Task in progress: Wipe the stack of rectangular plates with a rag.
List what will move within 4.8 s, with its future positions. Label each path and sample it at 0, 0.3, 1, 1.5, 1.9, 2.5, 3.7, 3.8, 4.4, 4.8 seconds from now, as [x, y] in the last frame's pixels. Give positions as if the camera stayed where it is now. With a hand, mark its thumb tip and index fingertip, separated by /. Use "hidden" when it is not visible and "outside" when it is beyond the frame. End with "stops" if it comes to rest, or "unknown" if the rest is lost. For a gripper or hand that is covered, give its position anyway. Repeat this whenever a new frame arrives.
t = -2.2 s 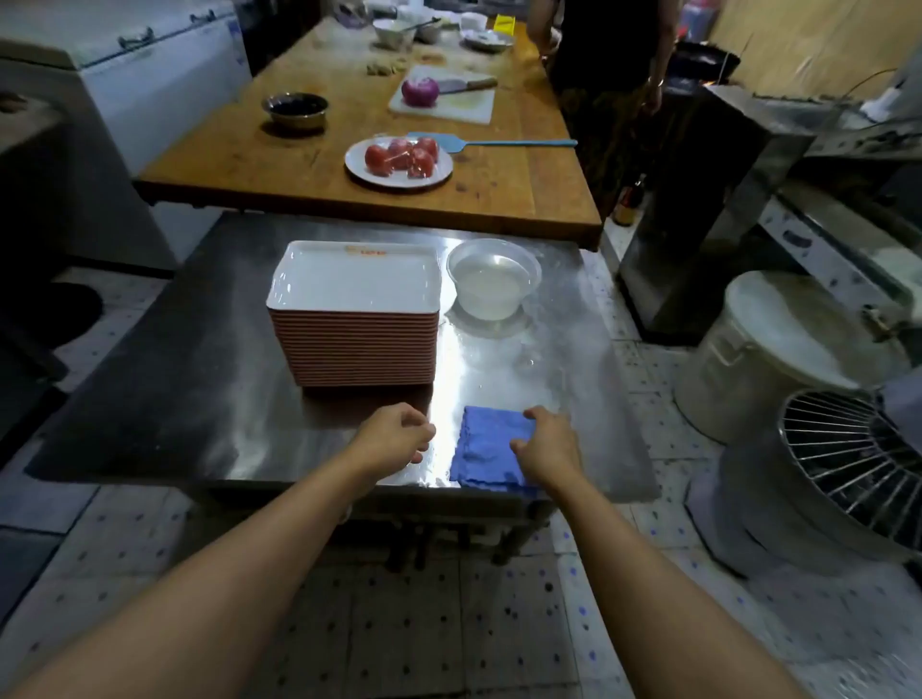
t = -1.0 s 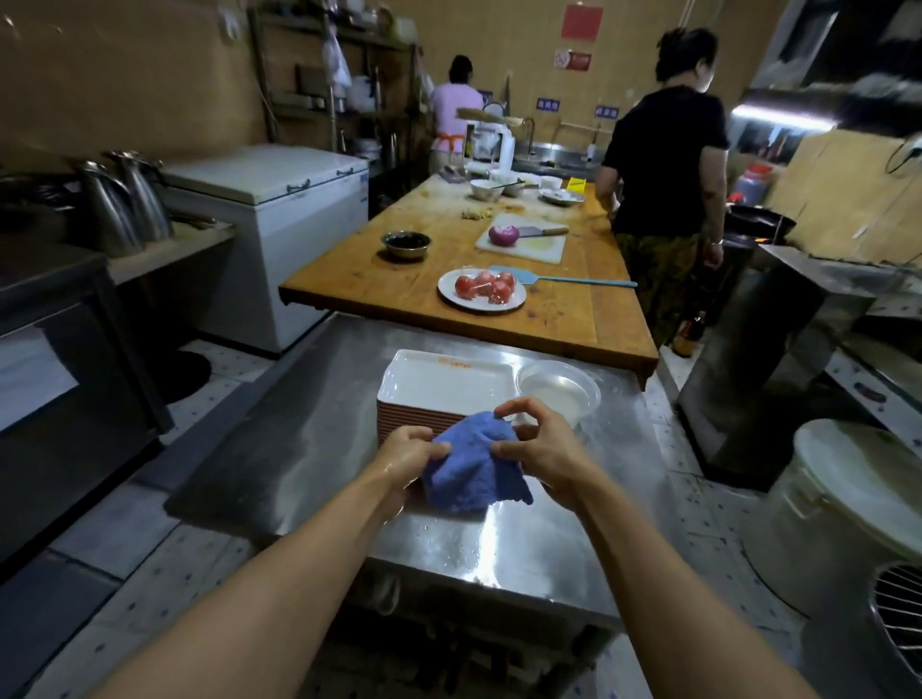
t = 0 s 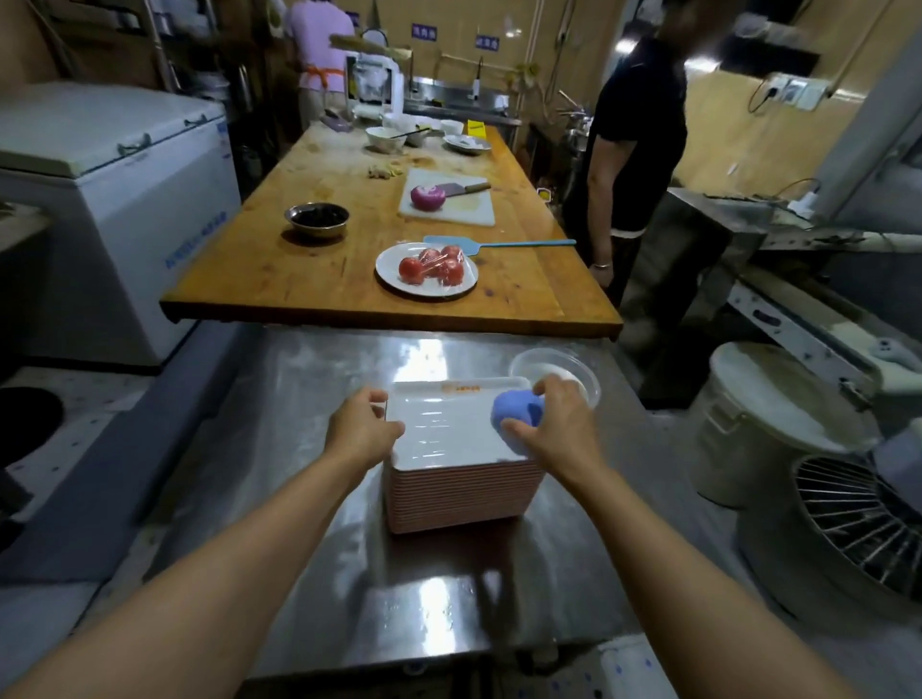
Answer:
blue rag: [516, 414] [511, 413] [410, 396] [414, 445] [511, 427] [414, 434] [566, 416] [581, 406] [560, 332] [420, 299]
red and white rectangular plate: [458, 424] [458, 424] [458, 424] [458, 424] [458, 424] [458, 424] [468, 421] [471, 415] [469, 386] [405, 421]
left hand: [400, 422]/[384, 395] [388, 437]/[378, 401] [389, 442]/[393, 400] [386, 441]/[396, 402] [388, 443]/[395, 399] [386, 441]/[394, 403] [485, 451]/[479, 448] [486, 442]/[480, 438] [440, 352]/[448, 369] [343, 373]/[360, 390]
right hand: [515, 411]/[533, 399] [522, 434]/[511, 428] [419, 407]/[408, 385] [435, 454]/[412, 449] [526, 442]/[512, 433] [434, 454]/[410, 435] [600, 431]/[585, 429] [606, 424]/[590, 426] [563, 345]/[567, 319] [403, 328]/[416, 269]

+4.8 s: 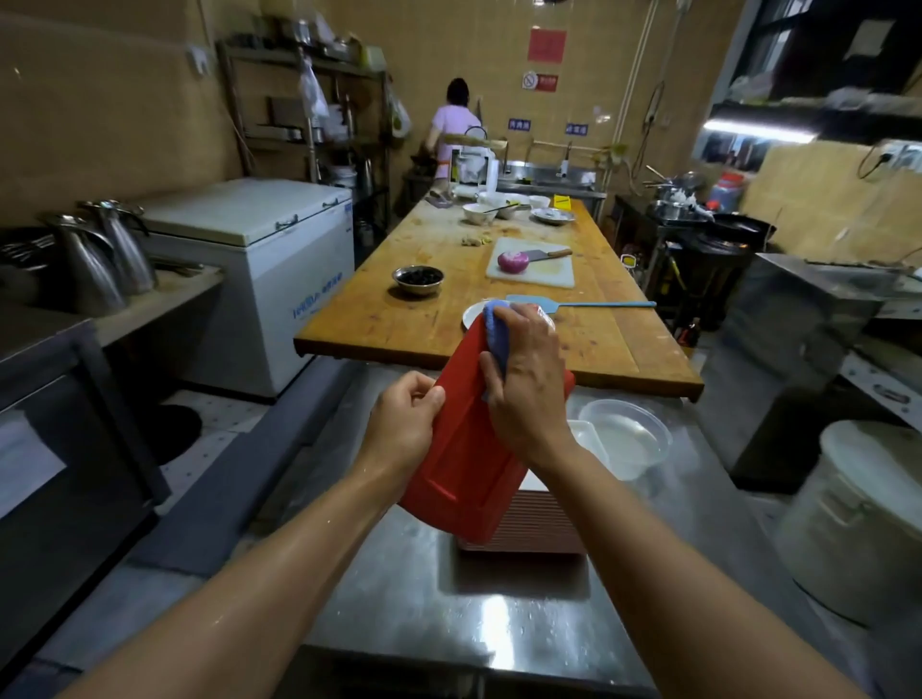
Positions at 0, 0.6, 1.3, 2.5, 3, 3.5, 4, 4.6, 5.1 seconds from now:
blue rag: [497, 331] [522, 346] [542, 411] [547, 388] [534, 409] [406, 421] [455, 395] [418, 449] [434, 452]
red and white rectangular plate: [478, 429] [448, 432] [483, 411] [475, 420] [452, 403] [456, 387] [368, 418] [332, 465] [334, 512]
left hand: [435, 384]/[447, 397] [395, 401]/[410, 409] [431, 404]/[448, 404] [445, 382]/[433, 375] [427, 383]/[412, 386] [404, 373]/[427, 393] [325, 402]/[323, 404] [328, 478]/[322, 472] [335, 563]/[338, 558]
right hand: [483, 352]/[496, 310] [493, 354]/[530, 330] [523, 400]/[554, 377] [538, 380]/[541, 355] [526, 433]/[536, 373] [398, 472]/[396, 405] [462, 401]/[450, 377] [427, 452]/[412, 439] [438, 456]/[430, 437]

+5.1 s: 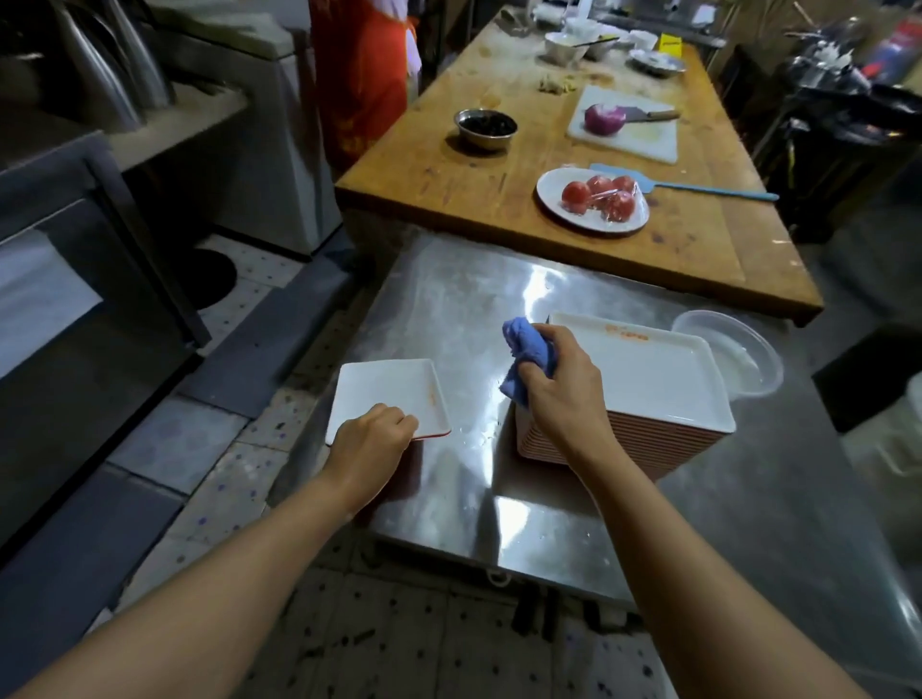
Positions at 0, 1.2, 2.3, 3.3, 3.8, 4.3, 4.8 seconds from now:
blue rag: [526, 355] [577, 366] [683, 399] [671, 383] [716, 417] [759, 422] [796, 394]
red and white rectangular plate: [637, 372] [637, 372] [637, 372] [637, 372] [637, 372] [651, 373] [711, 336]
left hand: [389, 454]/[393, 451] [549, 379]/[551, 340] [538, 385]/[546, 336] [542, 375]/[551, 345] [557, 365]/[549, 335] [631, 400]/[631, 400] [685, 309]/[669, 309]
right hand: [529, 360]/[524, 336] [579, 378]/[575, 367] [701, 412]/[683, 409] [682, 397]/[673, 385] [736, 434]/[722, 423] [791, 423]/[772, 401] [828, 391]/[818, 367]

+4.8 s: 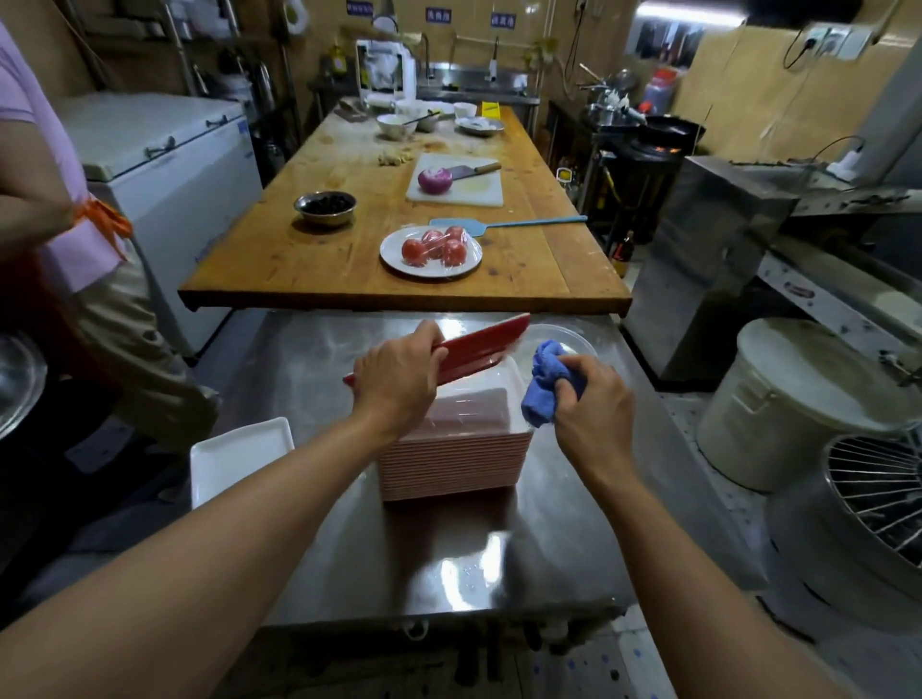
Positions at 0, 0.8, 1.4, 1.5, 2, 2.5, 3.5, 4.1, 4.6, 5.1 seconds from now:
blue rag: [547, 382] [330, 297] [467, 295] [463, 321] [508, 353] [520, 359] [479, 363] [327, 403] [388, 376] [337, 387]
red and white rectangular plate: [449, 356] [332, 401] [404, 364] [411, 333] [442, 324] [423, 362] [380, 368] [377, 361] [293, 382] [179, 408]
left hand: [440, 338]/[432, 340] [259, 353]/[271, 369] [320, 337]/[345, 341] [326, 321]/[348, 322] [373, 315]/[382, 318] [412, 303]/[408, 267] [338, 341]/[322, 346] [312, 331]/[326, 357] [223, 369]/[222, 383] [112, 394]/[99, 367]
right hand: [564, 374]/[557, 356] [340, 308]/[336, 266] [458, 297]/[486, 280] [458, 320]/[489, 298] [499, 344]/[538, 305] [502, 372]/[522, 307] [477, 384]/[479, 326] [311, 449]/[316, 365] [380, 400]/[379, 344] [342, 381]/[338, 361]

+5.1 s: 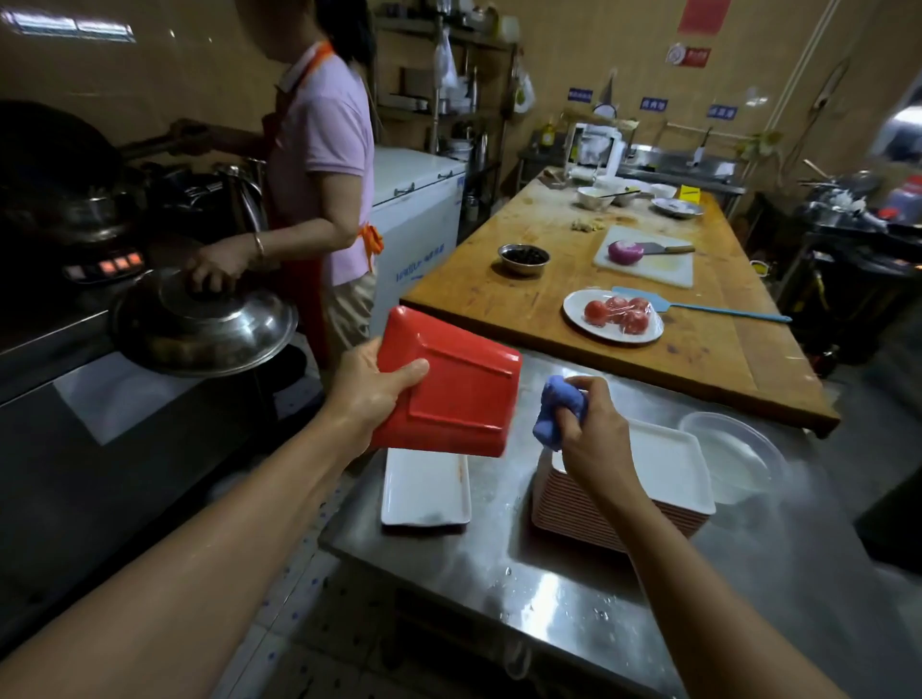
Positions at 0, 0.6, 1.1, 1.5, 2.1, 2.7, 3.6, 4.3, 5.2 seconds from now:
blue rag: [558, 408] [518, 447] [515, 463] [521, 467] [580, 449] [571, 422] [600, 469] [664, 455] [731, 499]
red and white rectangular plate: [445, 386] [422, 467] [425, 482] [427, 469] [426, 461] stops
left hand: [426, 363]/[421, 342] [445, 485]/[448, 484] [442, 540]/[439, 513] [451, 524]/[440, 507] [542, 438]/[548, 423] [550, 444]/[550, 425] [549, 442]/[554, 428] [541, 442]/[550, 428] [643, 489]/[634, 479]
right hand: [564, 405]/[564, 387] [521, 445]/[521, 425] [517, 461]/[518, 441] [524, 463]/[533, 450] [581, 453]/[582, 447] [580, 436]/[582, 413] [600, 487]/[591, 474] [663, 474]/[659, 465] [763, 510]/[751, 498]

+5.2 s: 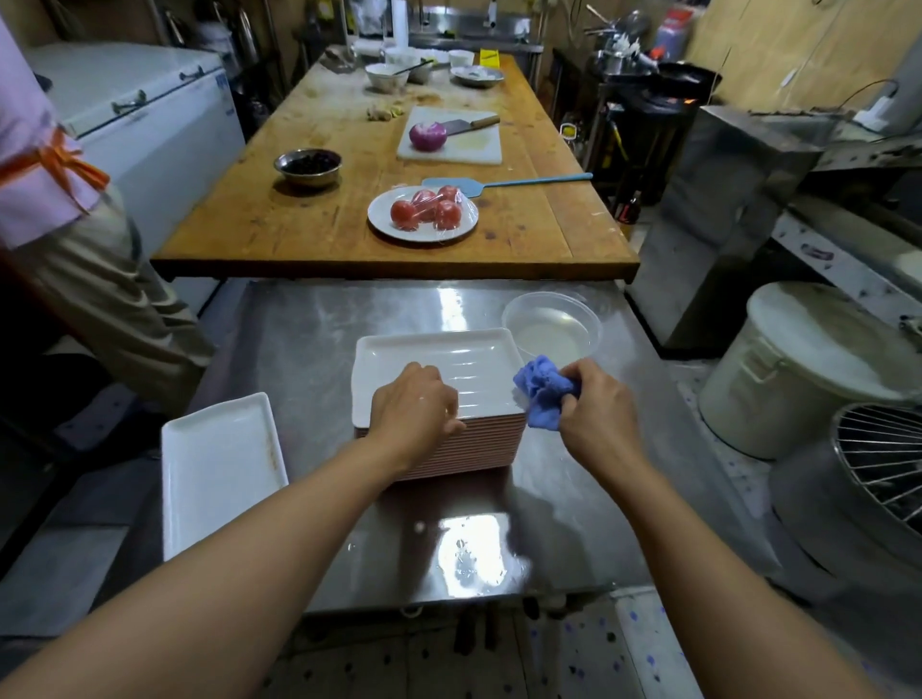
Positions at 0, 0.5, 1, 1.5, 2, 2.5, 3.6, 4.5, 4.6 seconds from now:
blue rag: [543, 391] [571, 382] [510, 297] [318, 263] [461, 281] [478, 344] [466, 298] [443, 352] [369, 369]
red and white rectangular plate: [438, 376] [445, 358] [392, 327] [310, 384] [365, 366] [417, 315] [453, 370] [403, 343] [396, 348]
left hand: [462, 410]/[453, 402] [461, 360]/[449, 363] [360, 284]/[358, 297] [254, 304]/[259, 324] [288, 301]/[303, 314] [322, 285]/[342, 288] [421, 306]/[407, 271] [348, 317]/[350, 330] [333, 317]/[347, 327]
right hand: [572, 392]/[560, 382] [588, 385]/[579, 370] [528, 300]/[526, 289] [333, 282]/[316, 191] [462, 283]/[469, 223] [474, 344]/[509, 302] [458, 309]/[459, 240] [414, 419]/[409, 339] [352, 439]/[341, 354]

